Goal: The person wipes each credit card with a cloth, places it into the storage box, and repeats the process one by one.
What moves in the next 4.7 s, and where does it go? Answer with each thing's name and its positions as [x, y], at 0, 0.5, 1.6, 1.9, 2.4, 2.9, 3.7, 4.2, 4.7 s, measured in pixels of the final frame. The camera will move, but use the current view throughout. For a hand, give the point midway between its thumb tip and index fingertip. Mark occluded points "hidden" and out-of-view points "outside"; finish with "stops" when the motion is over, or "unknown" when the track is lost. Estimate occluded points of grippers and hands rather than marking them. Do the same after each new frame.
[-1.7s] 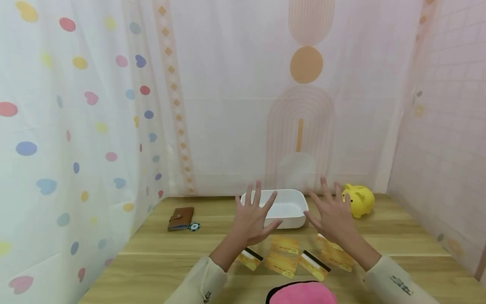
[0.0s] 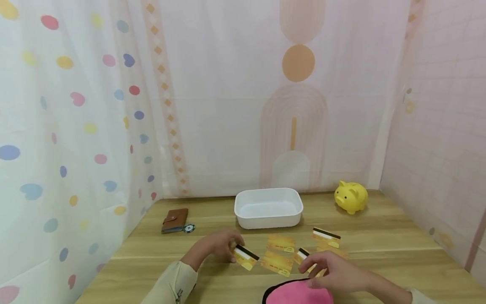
yellow credit card: [245, 258] [246, 258] [245, 256] [248, 255] [258, 255] [263, 246] [264, 243] [267, 238] [268, 236]
pink cloth with black trim: [297, 294] [293, 296] [292, 294] [299, 294] [302, 288] [305, 281] [310, 267] [311, 242] [302, 233]
left hand: [228, 252] [226, 253] [228, 249] [231, 246] [240, 246] [244, 240] [247, 235] [253, 234] [259, 231]
right hand: [292, 274] [287, 294] [286, 293] [289, 290] [292, 292] [297, 276] [303, 256] [309, 231] [301, 223]

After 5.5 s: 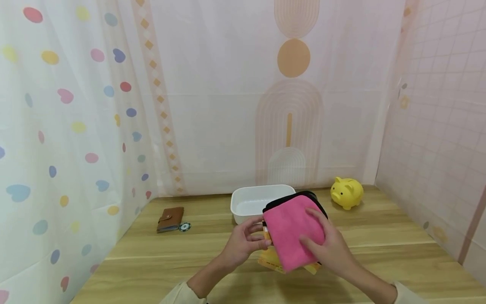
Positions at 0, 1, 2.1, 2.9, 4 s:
yellow credit card: [267, 231] [272, 234] [280, 232] [277, 226] hidden
pink cloth with black trim: [295, 231] [297, 231] [313, 228] [322, 224] hidden
right hand: [290, 220] [284, 226] [301, 222] [313, 219] unknown

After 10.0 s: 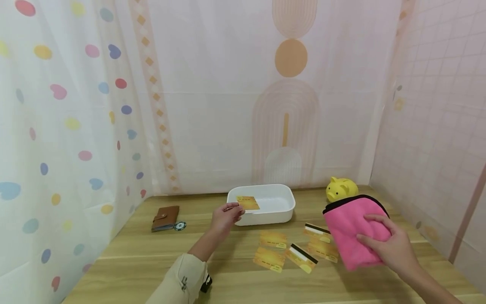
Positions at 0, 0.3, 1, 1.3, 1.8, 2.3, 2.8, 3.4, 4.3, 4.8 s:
pink cloth with black trim: [358, 231] [358, 231] [377, 230] [386, 232] [381, 242] [380, 246] [378, 254] [377, 260] stops
left hand: [230, 205] [231, 205] [237, 211] [246, 215] [252, 220] [252, 223] [252, 225] [253, 231] [248, 253] [248, 253]
right hand: [347, 224] [348, 224] [365, 217] [368, 218] [368, 223] [363, 236] [362, 245] [359, 249] [356, 250] [353, 248]

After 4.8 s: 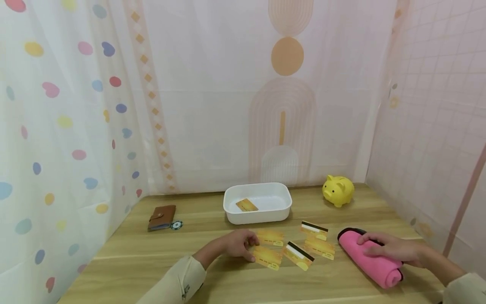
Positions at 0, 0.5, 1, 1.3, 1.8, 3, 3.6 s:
yellow credit card: [267, 258] [266, 258] [267, 261] [266, 259] [264, 254] [270, 235] hidden
pink cloth with black trim: [370, 258] [369, 257] [369, 258] [369, 258] [367, 258] [353, 250] hidden
left hand: [245, 251] [245, 253] [244, 256] [244, 255] [243, 247] [249, 232] unknown
right hand: [349, 246] [348, 248] [347, 247] [349, 249] [346, 249] [331, 241] unknown

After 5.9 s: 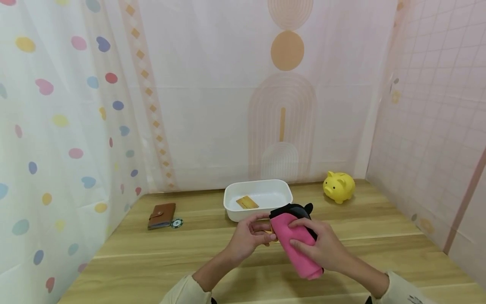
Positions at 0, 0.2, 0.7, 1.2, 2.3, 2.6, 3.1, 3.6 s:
yellow credit card: [272, 230] [273, 229] [275, 228] [278, 227] [279, 224] [280, 223] [280, 227] [277, 230]
pink cloth with black trim: [296, 241] [298, 240] [302, 239] [307, 237] [313, 233] stops
left hand: [264, 224] [263, 225] [262, 226] [260, 225] [254, 222] [255, 225] stops
right hand: [277, 233] [279, 233] [283, 231] [288, 228] [295, 224] stops

